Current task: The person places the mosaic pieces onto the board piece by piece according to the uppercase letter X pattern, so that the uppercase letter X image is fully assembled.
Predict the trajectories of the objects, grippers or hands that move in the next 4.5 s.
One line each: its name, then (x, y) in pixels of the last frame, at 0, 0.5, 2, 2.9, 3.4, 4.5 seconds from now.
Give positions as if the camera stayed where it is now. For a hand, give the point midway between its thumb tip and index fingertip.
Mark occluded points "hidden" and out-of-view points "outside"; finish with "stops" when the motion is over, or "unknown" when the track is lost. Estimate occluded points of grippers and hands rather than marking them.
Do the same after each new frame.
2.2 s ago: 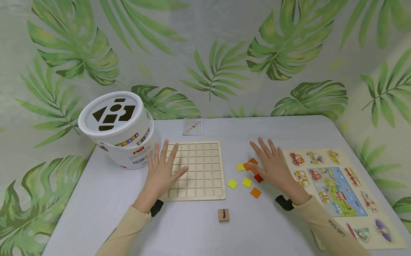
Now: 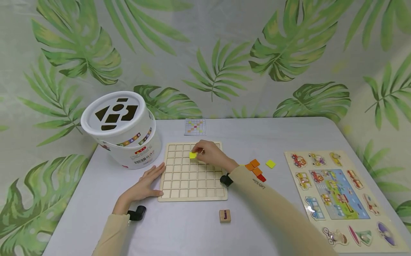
yellow square tile: (193, 155) (180, 154) stops
orange square tile: (249, 166) (249, 166) (249, 166) (249, 167) (250, 165) (210, 151)
right hand: (197, 155) (185, 153) (187, 148) (250, 167) (249, 166) (210, 152)

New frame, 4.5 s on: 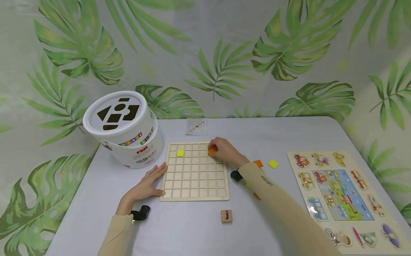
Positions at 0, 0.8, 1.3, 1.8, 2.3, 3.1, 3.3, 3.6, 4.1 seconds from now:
yellow square tile: (244, 168) (244, 168) (244, 168) (244, 168) (219, 158) (187, 160) stops
right hand: (212, 152) (230, 151) (246, 167) (245, 168) (221, 158) (190, 161) (190, 161) (191, 160) (228, 152)

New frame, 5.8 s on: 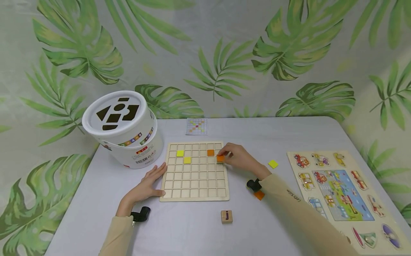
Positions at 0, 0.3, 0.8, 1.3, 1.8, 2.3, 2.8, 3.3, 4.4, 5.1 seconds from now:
orange square tile: (221, 159) (207, 159) (203, 160) stops
red square tile: (263, 179) (263, 179) (263, 179) (263, 179) (262, 179) (261, 179) (252, 173) (217, 165) (195, 167) (194, 167)
right hand: (223, 157) (209, 158) (206, 160) (232, 156) (265, 175) (264, 180) (255, 173) (222, 165) (201, 165) (255, 164)

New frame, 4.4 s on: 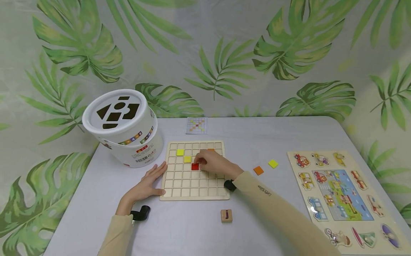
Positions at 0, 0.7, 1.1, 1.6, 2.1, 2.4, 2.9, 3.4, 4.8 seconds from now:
orange square tile: (258, 170) (258, 170) (259, 171) (252, 168) (219, 167) (198, 170) (186, 174) stops
right hand: (201, 164) (256, 164) (262, 170) (254, 168) (222, 168) (201, 170) (189, 174) (189, 174) (251, 184)

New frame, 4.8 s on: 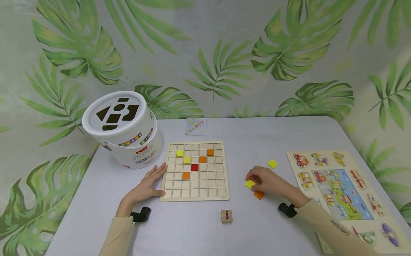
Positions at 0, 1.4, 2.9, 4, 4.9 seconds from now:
yellow square tile: (250, 183) (204, 174) stops
orange square tile: (259, 195) hidden (258, 194) (196, 176) (177, 183)
right hand: (251, 184) (207, 173) (260, 193) (199, 176) (180, 184)

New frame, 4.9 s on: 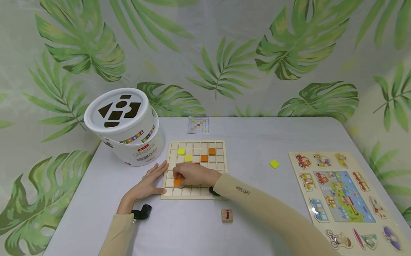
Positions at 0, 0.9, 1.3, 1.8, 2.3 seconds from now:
yellow square tile: (274, 164) (274, 164) (274, 164) (265, 163) (223, 174)
right hand: (181, 183) (259, 159) (278, 163) (265, 165) (225, 174)

